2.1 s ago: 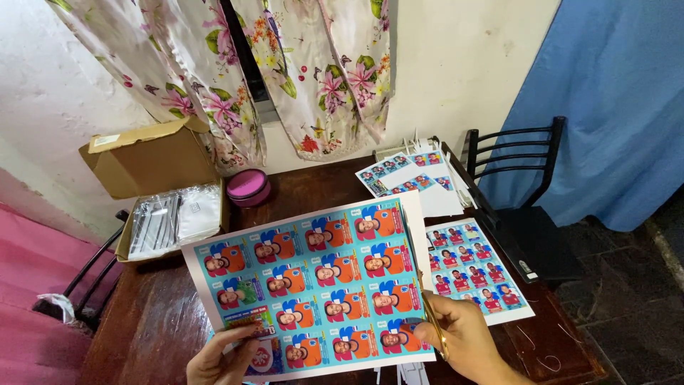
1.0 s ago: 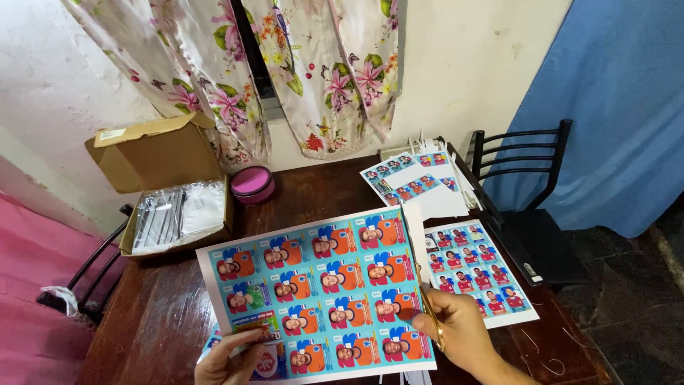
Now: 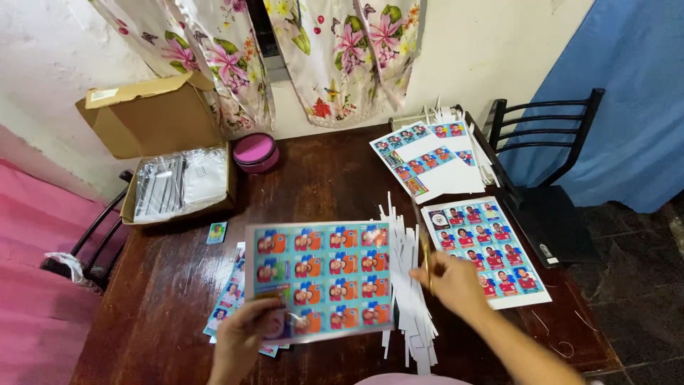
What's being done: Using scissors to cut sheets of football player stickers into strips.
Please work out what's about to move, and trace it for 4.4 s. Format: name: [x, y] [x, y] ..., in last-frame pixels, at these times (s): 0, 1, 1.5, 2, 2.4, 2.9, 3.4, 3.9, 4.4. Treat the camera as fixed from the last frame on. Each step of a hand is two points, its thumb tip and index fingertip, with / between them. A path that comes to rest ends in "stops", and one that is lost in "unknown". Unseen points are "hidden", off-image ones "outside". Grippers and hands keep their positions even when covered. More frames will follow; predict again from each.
sticker sheet of players in orange jerseys: [320, 281] [291, 192] [279, 186] stops
gold-handled scissors: [423, 246] [438, 228] [419, 282] [423, 285] stops
left hand: [272, 317]/[276, 303] [285, 267]/[280, 252] [266, 264]/[258, 242] [272, 265]/[263, 242] stops
right hand: [409, 275]/[426, 273] [428, 275]/[424, 262] [434, 348]/[425, 328] [436, 349]/[430, 332] [437, 349]/[429, 331] [435, 349]/[431, 332] [438, 350]/[432, 332] [436, 349]/[431, 333] [429, 342]/[434, 335]

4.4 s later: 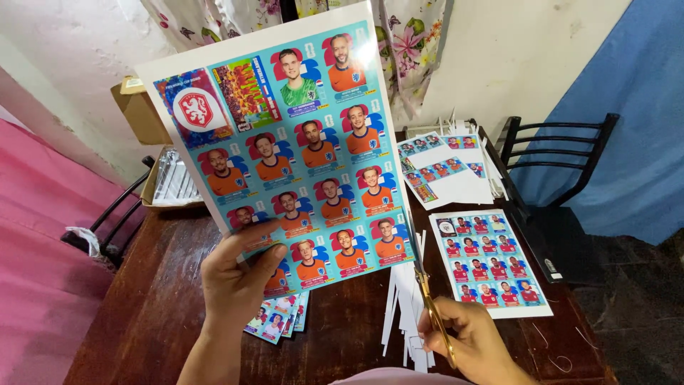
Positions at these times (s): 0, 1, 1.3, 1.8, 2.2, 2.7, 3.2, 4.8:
sticker sheet of players in orange jerseys: [297, 174] [305, 194] [311, 203] [313, 207] [314, 209] [321, 212] [330, 242] [356, 265]
gold-handled scissors: [423, 282] [423, 285] [423, 283] [427, 290] [429, 293] [429, 292] [430, 283] [448, 269]
left hand: [282, 251]/[274, 228] [282, 267]/[278, 244] [286, 277]/[283, 253] [291, 281]/[289, 258] [292, 282]/[289, 259] [295, 284]/[290, 262] [302, 306]/[301, 284] unknown
right hand: [422, 340]/[427, 335] [437, 341]/[426, 339] [438, 335]/[423, 332] [417, 332]/[425, 328] [416, 331]/[426, 330] [422, 329]/[421, 326] [432, 319]/[411, 305] [446, 306]/[425, 289]

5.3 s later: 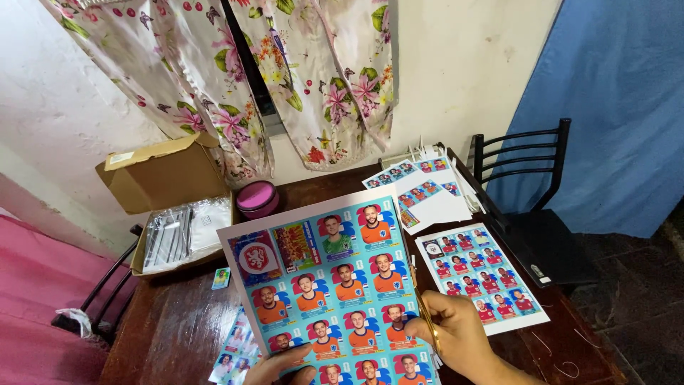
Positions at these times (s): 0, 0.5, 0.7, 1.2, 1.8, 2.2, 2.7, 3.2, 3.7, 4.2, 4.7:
sticker sheet of players in orange jerseys: [331, 310] [342, 318] [346, 314] [310, 304] [324, 284] [278, 258] stops
gold-handled scissors: [418, 295] [419, 292] [411, 291] [415, 244] [423, 216] [431, 274] [412, 318] [413, 322] [417, 319] stops
right hand: [404, 329]/[421, 330] [404, 320]/[415, 323] [396, 308]/[415, 318] [402, 273]/[419, 271] [406, 255]/[423, 251] [421, 316]/[422, 300] [419, 368]/[413, 357] [421, 373]/[415, 359] [420, 373]/[425, 369] [416, 369]/[427, 368] [414, 369]/[427, 369]

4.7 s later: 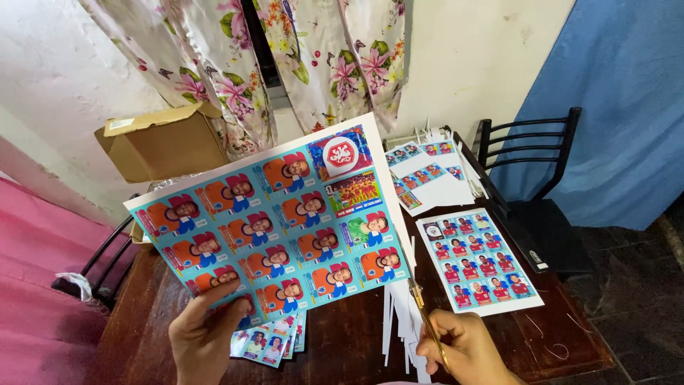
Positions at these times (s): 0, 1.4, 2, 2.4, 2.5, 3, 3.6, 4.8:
sticker sheet of players in orange jerseys: [286, 232] [305, 269] [304, 268] [304, 267] [304, 268] [308, 270] [317, 283] [321, 281]
gold-handled scissors: [418, 295] [420, 294] [422, 292] [422, 293] [423, 294] [422, 295] [424, 278] [417, 277]
left hand: [243, 307]/[235, 285] [261, 336]/[254, 316] [260, 336]/[254, 315] [260, 336]/[254, 316] [260, 336]/[254, 316] [261, 336]/[256, 316] [267, 348]/[264, 327] [275, 339]/[272, 320]
right hand: [415, 348]/[428, 348] [426, 334]/[400, 310] [415, 336]/[419, 329] [412, 335]/[421, 333] [412, 334]/[422, 334] [412, 330]/[413, 327] [423, 320]/[405, 300] [404, 304]/[421, 313]

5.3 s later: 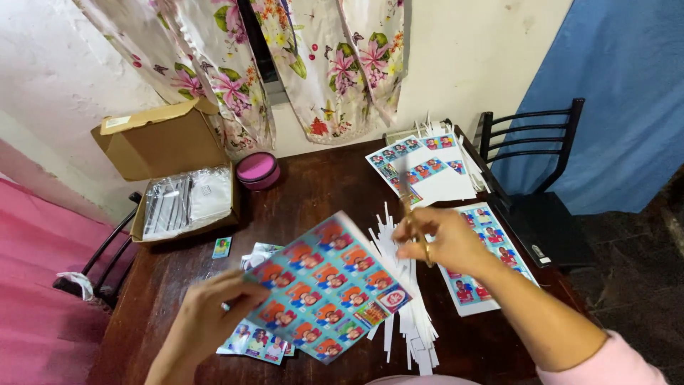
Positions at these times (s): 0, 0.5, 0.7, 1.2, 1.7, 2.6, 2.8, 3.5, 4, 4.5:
sticker sheet of players in orange jerseys: [324, 289] [328, 265] [327, 245] [271, 208] [278, 211] [279, 210] [278, 210] [281, 216] [278, 235] [306, 250]
gold-handled scissors: [408, 211] [411, 224] [421, 205] [410, 305] [410, 302] [413, 299] [414, 299] [412, 300] [404, 306] [413, 299]
left hand: [259, 299]/[262, 292] [269, 267]/[264, 248] [310, 298]/[306, 278] [274, 279]/[260, 255] [279, 280]/[268, 258] [280, 283]/[268, 260] [279, 284]/[266, 261] [283, 288]/[271, 264] [276, 303]/[267, 279] [299, 316]/[292, 293]
right hand: [400, 255]/[402, 237] [396, 263]/[411, 259] [400, 247]/[407, 245] [417, 352]/[413, 344] [422, 350]/[417, 348] [418, 357]/[423, 351] [417, 358]/[426, 354] [418, 357]/[427, 353] [442, 336]/[432, 359] [418, 339]/[396, 318]

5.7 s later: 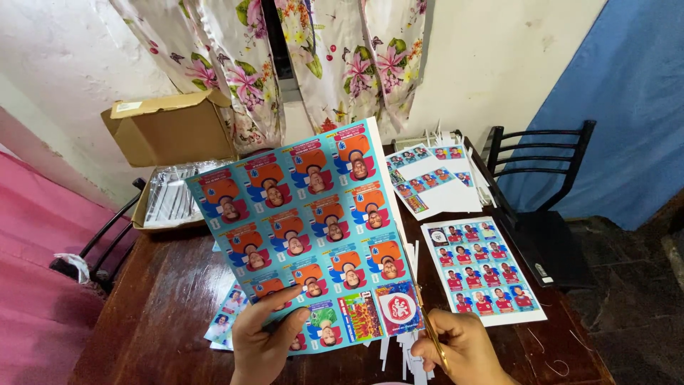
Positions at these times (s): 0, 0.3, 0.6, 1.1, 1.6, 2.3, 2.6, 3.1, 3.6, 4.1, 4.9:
sticker sheet of players in orange jerseys: [313, 246] [320, 259] [330, 272] [331, 274] [334, 269] [350, 285] [351, 287] [351, 302] [254, 318] [269, 293] [269, 293]
gold-handled scissors: [424, 310] [422, 306] [421, 294] [426, 296] [425, 298] [435, 277] [432, 276] [403, 289] [444, 345] [517, 297] [516, 280]
left hand: [305, 317]/[297, 294] [308, 323]/[302, 301] [314, 334]/[310, 311] [317, 336]/[312, 312] [316, 330]/[312, 310] [323, 340]/[321, 320] [323, 342]/[323, 321] [334, 349]/[334, 327] [305, 293]/[278, 292] [330, 286]/[320, 274] [307, 358]/[308, 341]
right hand: [413, 348]/[420, 345] [420, 345]/[406, 331] [431, 334]/[402, 315] [418, 334]/[410, 318] [413, 332]/[414, 326] [422, 309]/[408, 292] [416, 306]/[413, 299] [390, 299]/[392, 313] [440, 370]/[443, 378] [495, 320]/[528, 327] [500, 302]/[534, 301]

